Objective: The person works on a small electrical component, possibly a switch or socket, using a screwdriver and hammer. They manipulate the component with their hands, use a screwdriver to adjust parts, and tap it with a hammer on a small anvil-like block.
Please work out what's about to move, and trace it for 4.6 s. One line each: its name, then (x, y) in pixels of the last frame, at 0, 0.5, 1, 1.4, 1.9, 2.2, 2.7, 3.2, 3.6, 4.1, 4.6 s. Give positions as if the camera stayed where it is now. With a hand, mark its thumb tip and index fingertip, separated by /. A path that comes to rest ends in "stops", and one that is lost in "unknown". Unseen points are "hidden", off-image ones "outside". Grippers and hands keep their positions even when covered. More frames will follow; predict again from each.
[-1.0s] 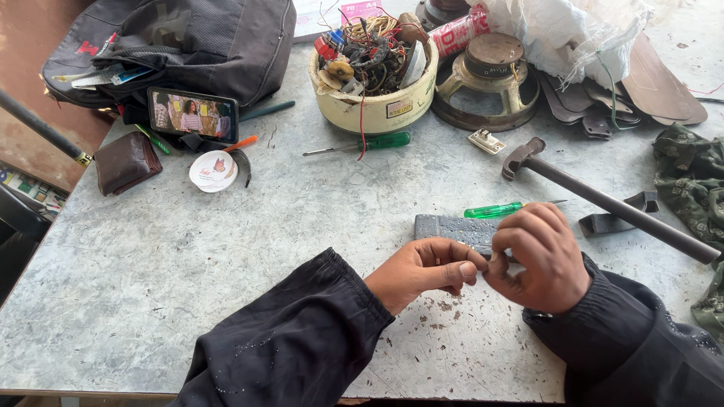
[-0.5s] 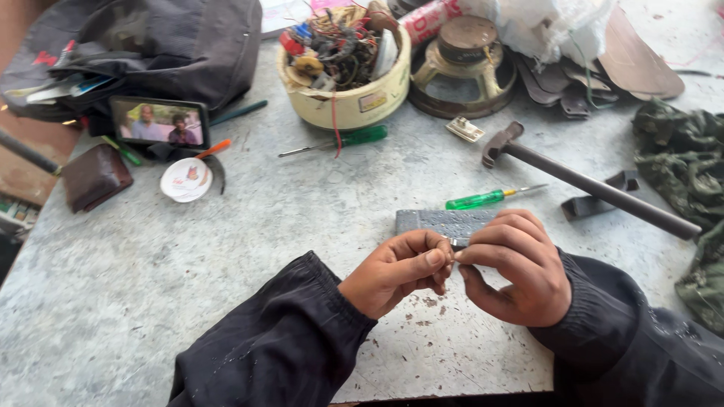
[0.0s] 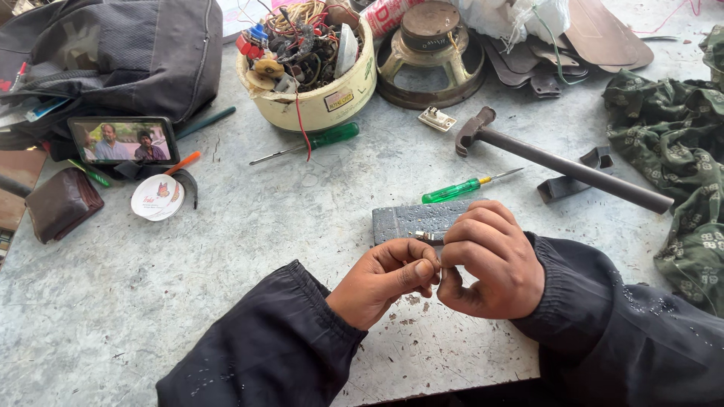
tiny metal part: (439, 269) (439, 269) (428, 283) (428, 284) (435, 291) (437, 291) (442, 294) (426, 265) (430, 272) (416, 260) hidden
left hand: (423, 264)/(434, 267) (422, 262)/(432, 267) (410, 298)/(425, 290) (418, 293)/(428, 289) (421, 293)/(437, 287) (423, 294)/(439, 287) (413, 304)/(437, 293) (409, 267)/(420, 271) (415, 271)/(425, 270) (408, 265)/(416, 258) (416, 246)/(418, 227)
right hand: (449, 266)/(447, 260) (453, 260)/(448, 259) (444, 295)/(432, 273) (444, 298)/(436, 278) (443, 297)/(441, 282) (444, 292)/(442, 282) (456, 293)/(458, 284) (440, 283)/(437, 255) (436, 284)/(443, 262) (444, 268)/(451, 251) (467, 194)/(460, 181)

